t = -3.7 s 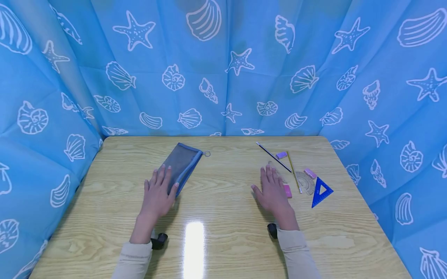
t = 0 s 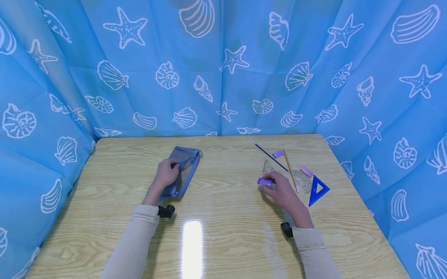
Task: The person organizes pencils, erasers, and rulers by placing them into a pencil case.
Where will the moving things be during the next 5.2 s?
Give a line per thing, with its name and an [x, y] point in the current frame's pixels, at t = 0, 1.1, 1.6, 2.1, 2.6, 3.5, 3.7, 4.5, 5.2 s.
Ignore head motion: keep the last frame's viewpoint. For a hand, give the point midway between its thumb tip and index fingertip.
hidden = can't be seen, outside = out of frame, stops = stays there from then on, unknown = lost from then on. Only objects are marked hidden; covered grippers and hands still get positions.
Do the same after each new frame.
purple eraser: [265, 182] [253, 181] [246, 178] [233, 169] [219, 162] [206, 160] [204, 160] [200, 160] [199, 160]
right hand: [264, 181] [252, 181] [245, 179] [233, 170] [220, 164] [207, 162] [206, 162] [202, 162] [201, 162]

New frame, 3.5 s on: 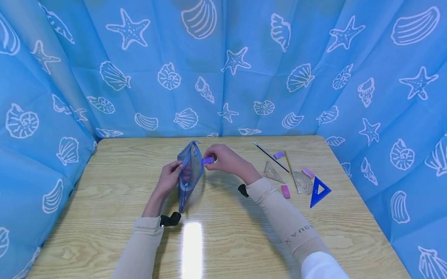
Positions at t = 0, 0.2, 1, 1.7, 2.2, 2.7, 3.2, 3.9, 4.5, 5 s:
right hand: [209, 163] [207, 163] [203, 163] [202, 163] [204, 161] [214, 167] [231, 173] [253, 172] [270, 170] [271, 167]

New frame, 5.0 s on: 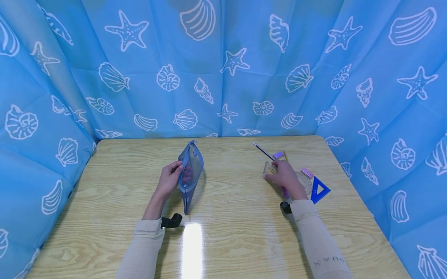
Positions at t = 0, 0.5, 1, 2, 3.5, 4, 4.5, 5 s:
clear triangle ruler: [268, 170] [268, 170] [266, 170] [266, 172] [260, 174] [253, 175] [248, 177] [238, 177]
right hand: [270, 167] [269, 169] [268, 170] [271, 169] [264, 166] [258, 168] [253, 169] [244, 167]

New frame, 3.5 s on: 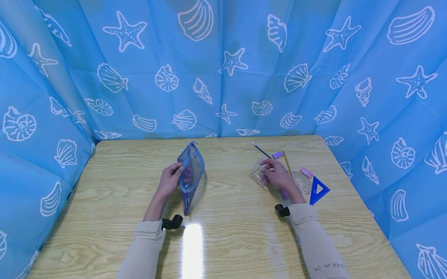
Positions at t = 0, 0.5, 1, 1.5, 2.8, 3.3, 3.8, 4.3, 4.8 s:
clear triangle ruler: [259, 173] [253, 174] [247, 176] [238, 175] [217, 159] [213, 157] [205, 159] [199, 160] [197, 162]
right hand: [263, 166] [257, 168] [253, 169] [243, 167] [222, 152] [217, 150] [209, 153] [207, 155] [205, 155]

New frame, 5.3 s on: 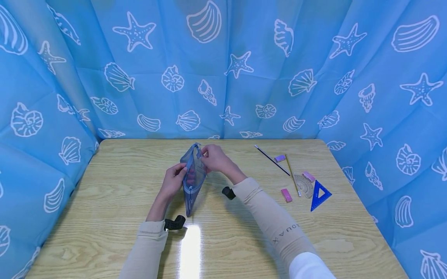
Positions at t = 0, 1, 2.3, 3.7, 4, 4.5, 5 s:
right hand: [205, 156] [216, 154] [281, 181] [287, 194] [287, 195] [287, 193] [284, 190]

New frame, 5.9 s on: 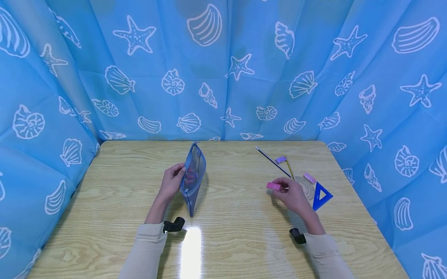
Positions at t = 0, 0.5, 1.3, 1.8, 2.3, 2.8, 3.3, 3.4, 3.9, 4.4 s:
bright pink eraser: [274, 186] [264, 182] [247, 180] [238, 179] [226, 174] [217, 169] [210, 168] [208, 168] [202, 169] [201, 169]
right hand: [274, 186] [264, 181] [249, 180] [241, 179] [228, 174] [220, 170] [213, 169] [212, 169] [206, 170] [205, 171]

